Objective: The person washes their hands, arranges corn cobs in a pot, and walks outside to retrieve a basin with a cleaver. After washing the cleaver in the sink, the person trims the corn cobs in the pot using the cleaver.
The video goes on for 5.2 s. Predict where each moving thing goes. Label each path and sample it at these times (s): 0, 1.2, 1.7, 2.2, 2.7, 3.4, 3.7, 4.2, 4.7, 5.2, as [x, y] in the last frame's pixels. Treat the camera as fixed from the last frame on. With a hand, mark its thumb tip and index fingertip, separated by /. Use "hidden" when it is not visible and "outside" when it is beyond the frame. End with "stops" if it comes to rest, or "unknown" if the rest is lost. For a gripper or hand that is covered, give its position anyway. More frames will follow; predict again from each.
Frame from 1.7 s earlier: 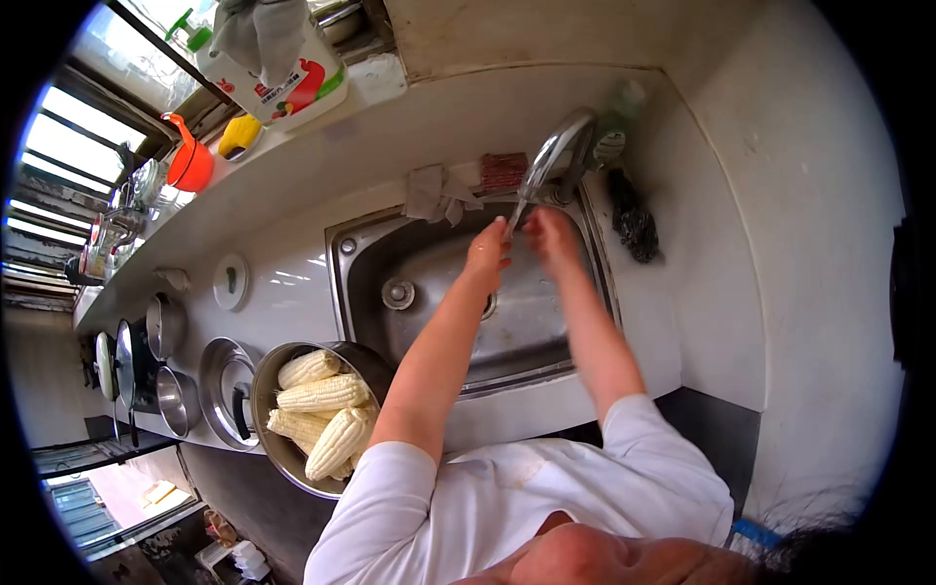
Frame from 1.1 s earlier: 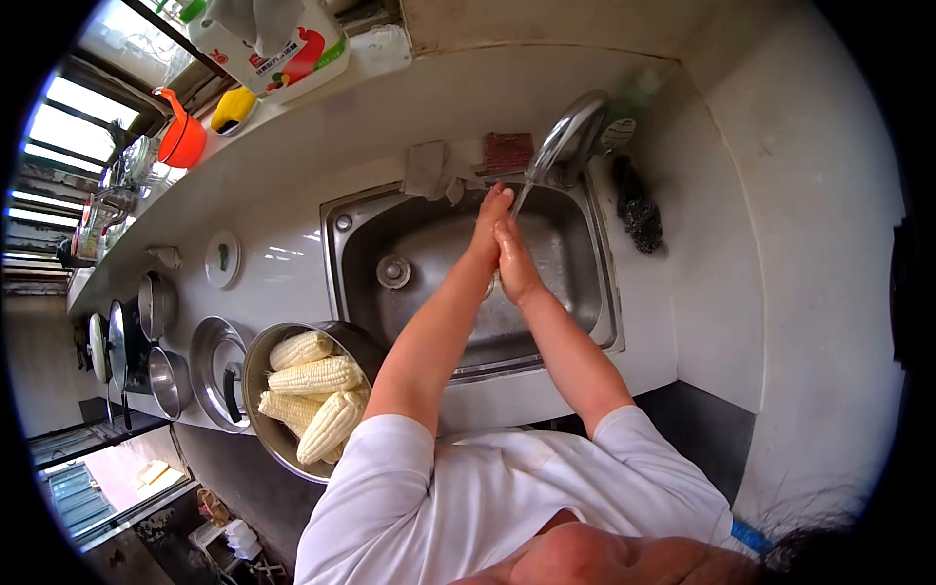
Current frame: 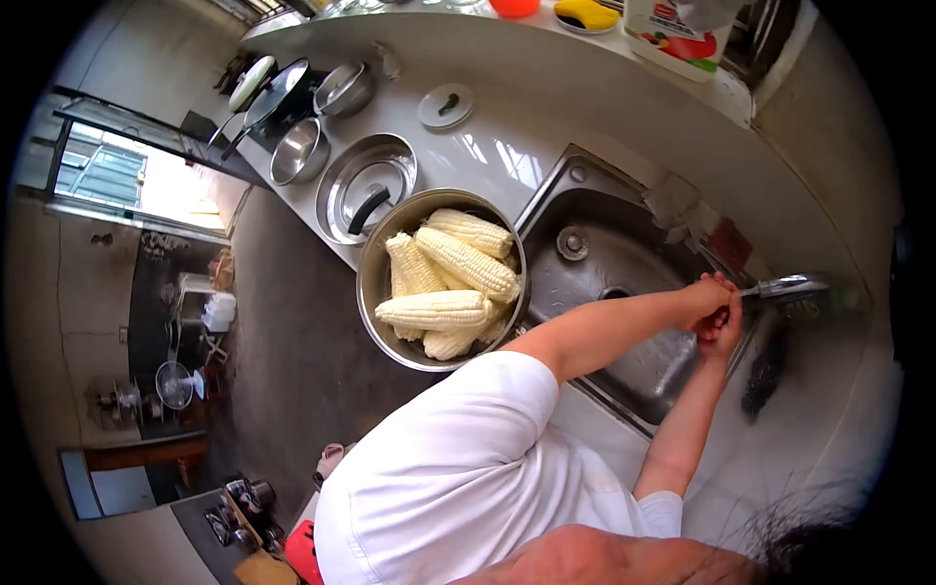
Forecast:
steel pot lid with glass center: [366, 187] [366, 187] [366, 187] [366, 187] [366, 187] [364, 193] [369, 191] [292, 140] [565, 458] [663, 509]
left hand: [704, 322]/[717, 308] [706, 315]/[712, 317] [692, 321]/[698, 317] [676, 383]/[701, 368] [530, 182]/[544, 152] [327, 216]/[338, 210] [331, 217]/[340, 211] [268, 197]/[286, 182] [390, 384]/[438, 379] [419, 344]/[427, 303]
right hand: [737, 294]/[723, 286] [805, 327]/[804, 320] [809, 310]/[798, 296] [802, 321]/[790, 304] [713, 311]/[716, 300] [619, 376]/[636, 365] [593, 411]/[609, 402] [503, 361]/[530, 326] [515, 498]/[580, 434] [636, 546]/[677, 514]

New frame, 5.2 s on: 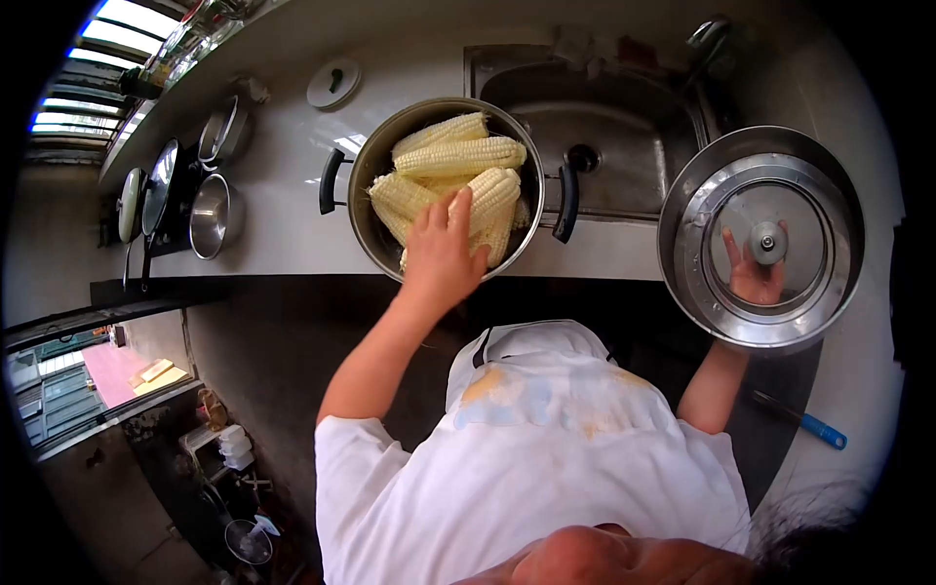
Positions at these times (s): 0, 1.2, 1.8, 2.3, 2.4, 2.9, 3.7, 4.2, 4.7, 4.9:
steel pot lid with glass center: [762, 238] [516, 61] [272, 165] [299, 187] [300, 186] [286, 184] stops
husked corn cob: [461, 156] [461, 156] [461, 156] [449, 156] [453, 158] [454, 119] [443, 114] [452, 104] [457, 90] [414, 83]
husked corn cob: [477, 208] [461, 224] stops
left hand: [480, 243]/[466, 188] [259, 161]/[329, 127] [261, 229]/[271, 218] [289, 241]/[290, 235] [291, 241]/[291, 236] [277, 230]/[252, 214] [425, 134]/[421, 100] [444, 122]/[432, 102] [441, 110]/[432, 82] [380, 118]/[368, 97]
right hand: [780, 261]/[778, 222] [429, 105]/[423, 53] [642, 118]/[660, 99] [494, 178]/[476, 133] [499, 176]/[480, 134] [500, 151]/[497, 108] [443, 145]/[448, 95] [454, 130]/[467, 100] [463, 116]/[472, 71] [444, 125]/[456, 62]

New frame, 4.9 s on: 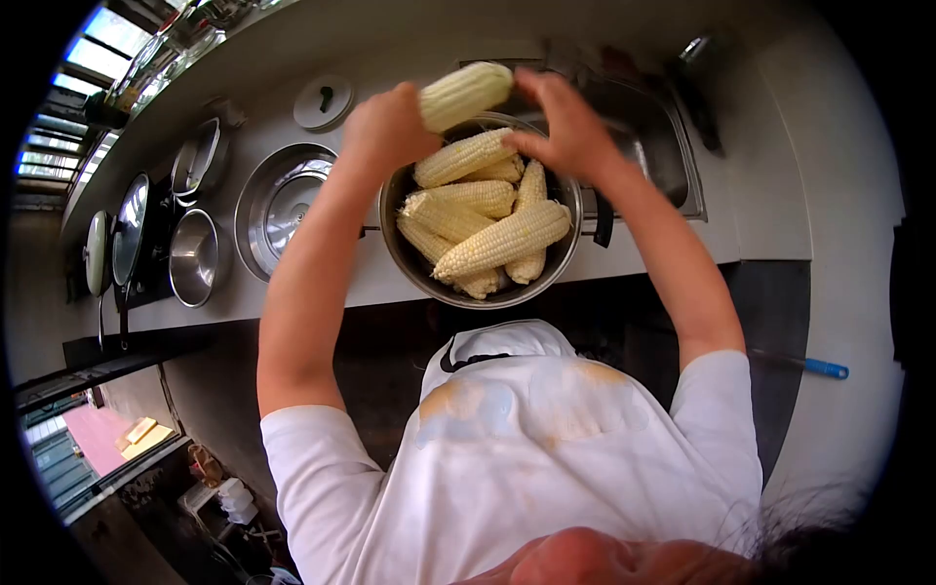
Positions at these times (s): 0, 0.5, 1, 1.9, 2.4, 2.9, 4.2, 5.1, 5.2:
husked corn cob: [456, 98] [333, 194] [345, 196] [349, 193] [436, 188] [463, 143] [469, 236] [403, 248] [333, 273]
husked corn cob: [503, 240] [503, 240] [503, 240] [472, 219] [477, 203] [477, 203] [469, 188] [462, 183] [462, 183]
husked corn cob: [446, 218] [435, 194] [468, 143] [423, 164] stops
left hand: [424, 134]/[407, 111] [356, 207]/[355, 202] [370, 214]/[366, 203] [377, 213]/[377, 205] [437, 231]/[412, 201] [445, 151]/[438, 104] [445, 274]/[442, 226] [454, 251]/[448, 216] [436, 280]/[431, 244]
right hand: [500, 142]/[510, 79] [439, 216]/[434, 181] [474, 113]/[473, 93] [515, 229]/[478, 188] [485, 214]/[446, 151] [478, 161]/[475, 116] [506, 190]/[488, 155] [507, 170]/[494, 151] [481, 190]/[476, 178]

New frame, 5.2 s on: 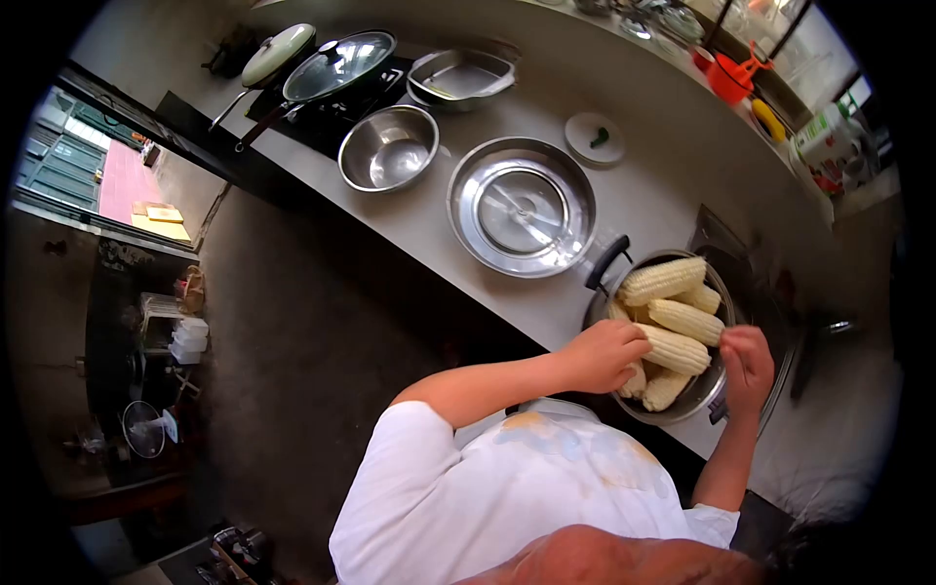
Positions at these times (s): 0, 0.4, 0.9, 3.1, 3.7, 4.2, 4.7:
husked corn cob: [670, 350] [548, 304] hidden hidden hidden hidden hidden
left hand: [629, 373]/[650, 347] [340, 292]/[340, 279] [223, 379]/[227, 381] [94, 153]/[92, 151] [147, 150]/[148, 153] [148, 164]/[149, 164] [153, 136]/[154, 137]
right hand: [722, 351]/[725, 342] [416, 274]/[419, 286] [232, 184]/[228, 180] [116, 103]/[112, 103] [170, 87]/[172, 87] [178, 100]/[180, 100] [178, 88]/[180, 88]

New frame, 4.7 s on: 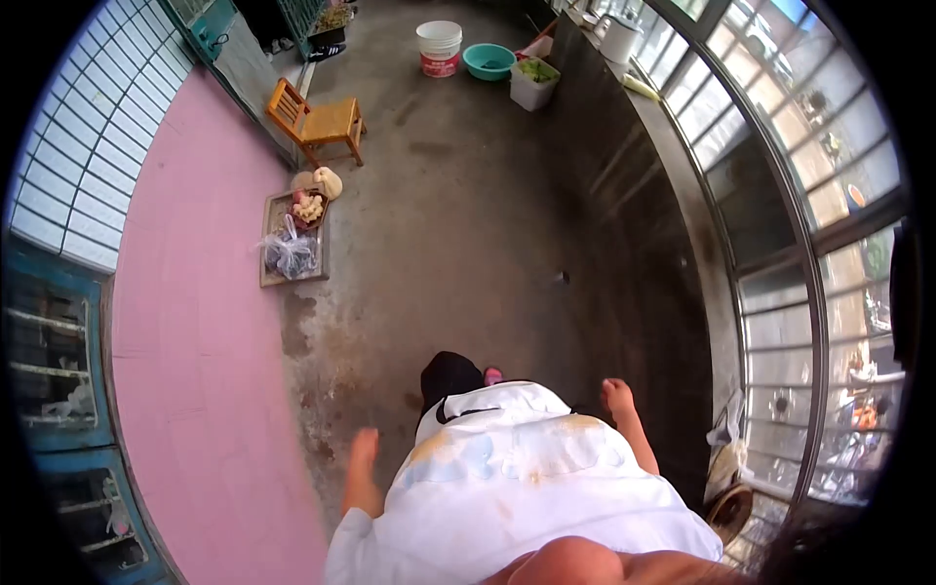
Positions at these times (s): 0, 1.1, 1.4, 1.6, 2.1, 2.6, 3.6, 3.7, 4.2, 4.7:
turquoise plastic basin: [488, 60] [488, 60] [488, 60] [488, 60] [488, 60] [489, 52] [495, 72] [485, 107] [345, 317] [309, 456]
cleaver with dark handle: hidden [489, 63] [489, 63] [489, 63] [489, 63] [488, 54] [497, 74] [488, 109] [352, 321] [315, 456]
left hand: [373, 431]/[374, 432] [328, 188]/[331, 194] [341, 78]/[344, 84] [362, 131]/[360, 132] [396, 86]/[394, 89] [387, 76]/[385, 78] [465, 24]/[468, 28] [479, 42]/[481, 47] [527, 95]/[522, 94] [603, 459]/[606, 461]
right hand: [603, 381]/[601, 381] [469, 57]/[470, 63] [475, 48]/[478, 55] [480, 58]/[486, 67] [490, 73]/[501, 86] [495, 60]/[495, 64] [431, 74]/[443, 85] [412, 102]/[424, 116] [312, 247]/[314, 261] [289, 395]/[291, 402]

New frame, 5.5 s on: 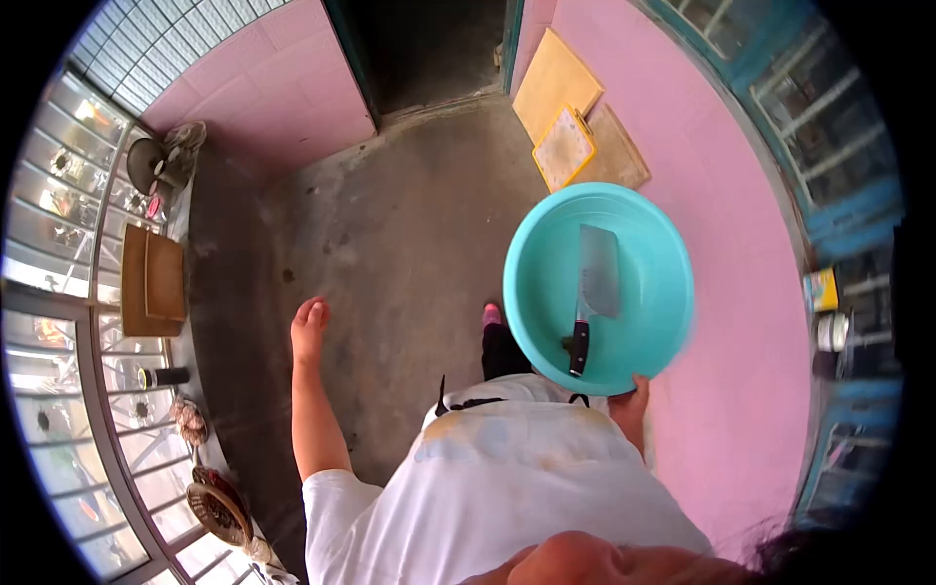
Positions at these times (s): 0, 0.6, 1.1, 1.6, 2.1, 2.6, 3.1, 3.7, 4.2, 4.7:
turquoise plastic basin: [598, 288] [484, 61] outside outside outside outside outside outside outside outside
cleaver with dark handle: [595, 287] [483, 62] outside outside outside outside outside outside outside outside
left hand: [318, 313]/[321, 311] [317, 254]/[317, 259] [359, 61]/[356, 66] outside outside outside outside outside outside outside
right hand: [638, 376]/[636, 360] [529, 80]/[525, 81] outside outside outside outside outside outside outside outside

